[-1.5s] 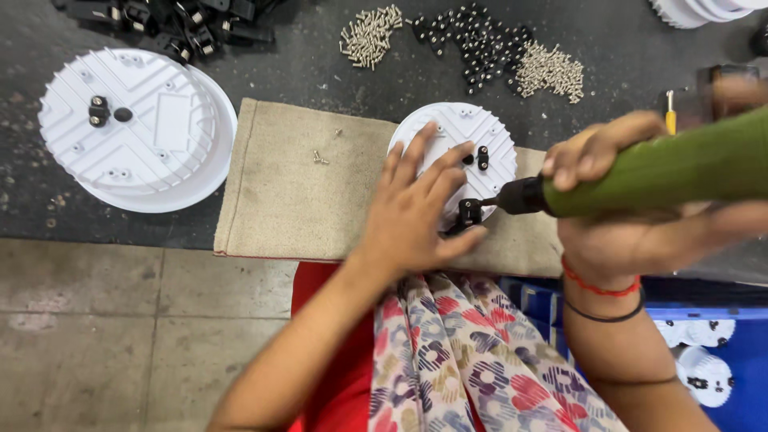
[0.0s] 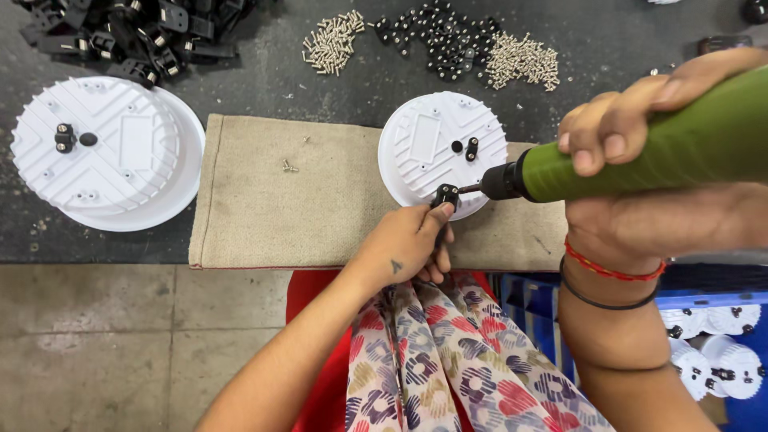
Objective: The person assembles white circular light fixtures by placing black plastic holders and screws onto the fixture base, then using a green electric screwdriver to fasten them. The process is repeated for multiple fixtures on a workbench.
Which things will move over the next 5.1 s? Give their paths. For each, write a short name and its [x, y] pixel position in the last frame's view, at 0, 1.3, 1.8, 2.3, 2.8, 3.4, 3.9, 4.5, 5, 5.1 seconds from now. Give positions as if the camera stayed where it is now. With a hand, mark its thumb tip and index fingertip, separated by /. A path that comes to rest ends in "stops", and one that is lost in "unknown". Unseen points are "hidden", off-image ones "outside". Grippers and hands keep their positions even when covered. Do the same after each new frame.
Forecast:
green electric screwdriver: [642, 150] [609, 158] [601, 162] [597, 159] [602, 148] [592, 148] [591, 164] [591, 171] [588, 164] [581, 163]
right hand: outside/[656, 138] outside/[645, 129] outside/[642, 143] [746, 180]/[615, 150] [744, 121]/[632, 115] [686, 119]/[623, 114] [645, 170]/[664, 136] [600, 200]/[657, 160] [583, 199]/[657, 137] [607, 179]/[658, 126]

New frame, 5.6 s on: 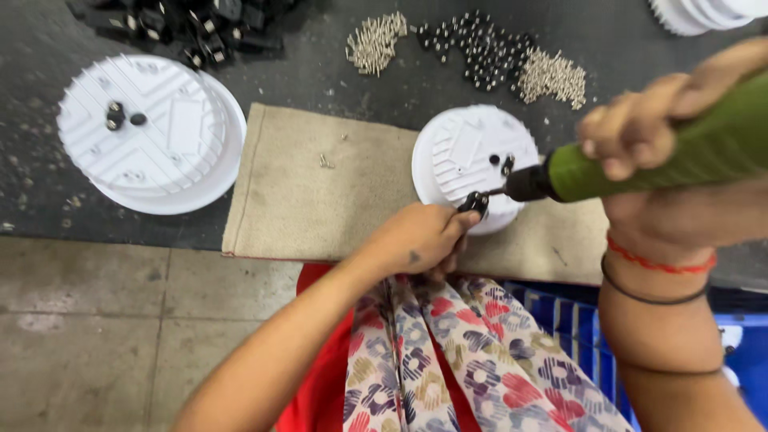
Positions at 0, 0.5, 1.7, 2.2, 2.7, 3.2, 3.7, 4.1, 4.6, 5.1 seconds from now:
green electric screwdriver: [648, 154] [675, 187] [641, 217] [644, 206] [691, 204] [685, 213] [698, 195] [690, 177] [678, 150] [655, 151]
white round light fixture base: [476, 166] [449, 189] [457, 184] [458, 184] [456, 155] stops
black plastic spring holder: [475, 205] hidden [461, 128] [460, 128] [461, 96] stops
left hand: [482, 214]/[457, 254] [503, 121]/[459, 111] [449, 149]/[456, 122] [452, 152]/[456, 123] [395, 89]/[402, 63] [228, 38]/[234, 7] [237, 29]/outside [443, 182]/[449, 146] [468, 193]/[463, 162] [471, 193]/[466, 163]
right hand: [765, 131]/[690, 133] outside outside/[663, 205] outside/[663, 194] outside/[698, 199] [759, 248]/[684, 212] outside/[711, 183] unknown

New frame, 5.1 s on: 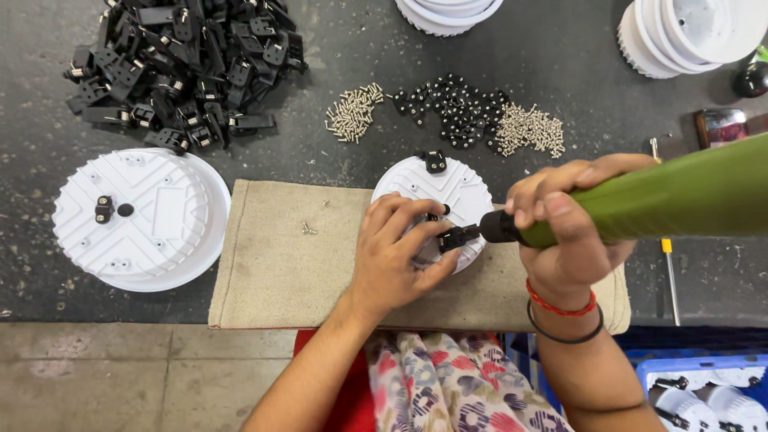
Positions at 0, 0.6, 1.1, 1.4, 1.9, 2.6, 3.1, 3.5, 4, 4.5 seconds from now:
green electric screwdriver: [636, 202] [639, 210] [639, 210] [668, 198] outside outside outside outside hidden hidden
black plastic spring holder: [454, 238] [455, 237] [455, 237] [451, 235] [420, 222] [407, 263] [400, 322] [416, 357] [446, 254] [443, 262]
left hand: [453, 252]/[445, 225] [452, 251]/[443, 226] [451, 252]/[442, 227] [448, 248]/[438, 224] [426, 238]/[422, 210] [428, 251]/[412, 259] [431, 322]/[399, 328] [418, 375]/[415, 361] [447, 271]/[437, 247] [449, 277]/[451, 224]
right hand: [560, 195]/[592, 177] [576, 202]/[609, 187] [550, 206]/[583, 190] [591, 217]/[608, 193] [505, 228]/[499, 229] [453, 238]/[453, 237] [422, 339]/[426, 325] [429, 374]/[434, 360] [436, 285]/[453, 287] [434, 298]/[451, 294]

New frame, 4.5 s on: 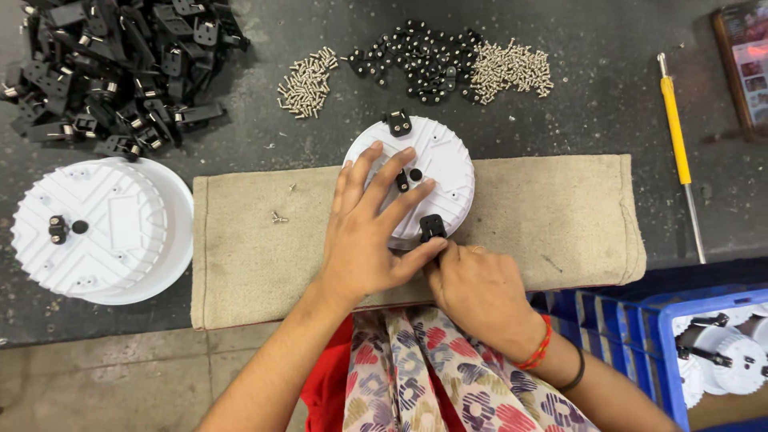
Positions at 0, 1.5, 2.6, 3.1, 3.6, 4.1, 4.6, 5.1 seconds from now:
small silver screw: hidden hidden hidden hidden hidden hidden [501, 99] [490, 148]
left hand: [439, 243]/[430, 186] [443, 246]/[433, 201] stops
right hand: [431, 266]/[449, 260] [540, 92]/[547, 86] [455, 223]/[449, 210] [473, 238]/[451, 219] [506, 91]/[510, 87] [501, 99]/[505, 94] [508, 103]/[507, 93] [502, 151]/[498, 140]

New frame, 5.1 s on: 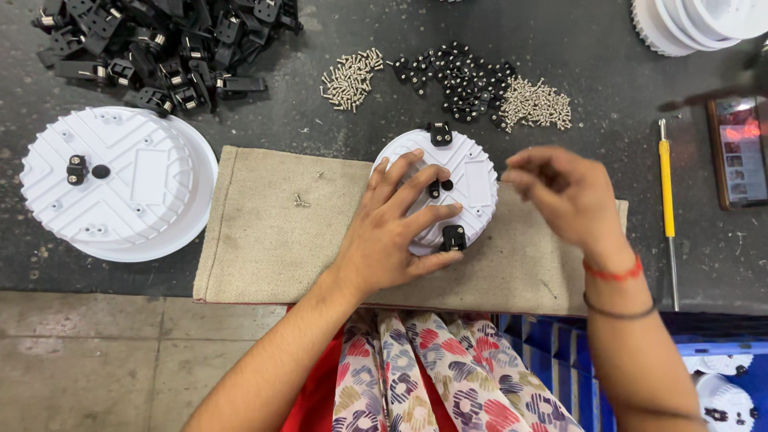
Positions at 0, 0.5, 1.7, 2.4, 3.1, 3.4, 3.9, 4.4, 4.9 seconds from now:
green electric screwdriver: hidden hidden [637, 221] [619, 227] [616, 220] [624, 221] [611, 220] [613, 218] [621, 198]
small silver screw: [504, 175] [451, 230] hidden hidden hidden hidden hidden hidden hidden
left hand: [456, 255]/[454, 211] [455, 253]/[454, 207] [461, 254]/[459, 219] [464, 255]/[463, 217] [464, 252]/[460, 217] [462, 250]/[453, 206] [464, 251]/[448, 201] [462, 250]/[445, 201] [463, 250]/[442, 200]
right hand: [515, 180]/[513, 169] [459, 235]/[458, 222] [662, 206]/[699, 161] [658, 199]/[682, 168] [606, 198]/[656, 168] [657, 194]/[691, 162] [645, 199]/[677, 171] [623, 197]/[664, 168] [617, 196]/[666, 135]

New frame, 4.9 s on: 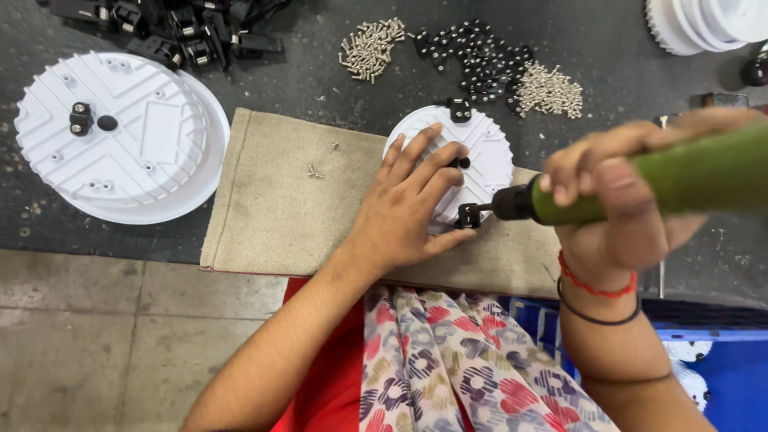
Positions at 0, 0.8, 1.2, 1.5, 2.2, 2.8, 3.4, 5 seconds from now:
green electric screwdriver: [642, 182] [709, 178] [673, 178] [630, 196] [622, 209] [634, 194] [623, 189] outside
white round light fixture base: [449, 169] [426, 162] [432, 165] [452, 169] [458, 167] [458, 168] [458, 167] [489, 235]
black plastic spring holder: [460, 110] [458, 108] [452, 108] [480, 117] [486, 116] [486, 116] [486, 116] [490, 165]
black plastic spring holder: [468, 216] [412, 205] [431, 210] [451, 213] [464, 217] [463, 213] [465, 212] [475, 273]
left hand: [471, 231]/[454, 180] [416, 218]/[389, 205] [443, 230]/[420, 234] [451, 223]/[441, 252] [462, 226]/[456, 264] [462, 224]/[455, 261] [463, 223]/[456, 261] [489, 335]/[478, 326]
right hand: [641, 180]/[692, 123] outside outside/[736, 186] outside/[694, 187] [590, 241]/[668, 207] [722, 189]/[717, 153] [705, 191]/[701, 157] [562, 255]/[523, 224]

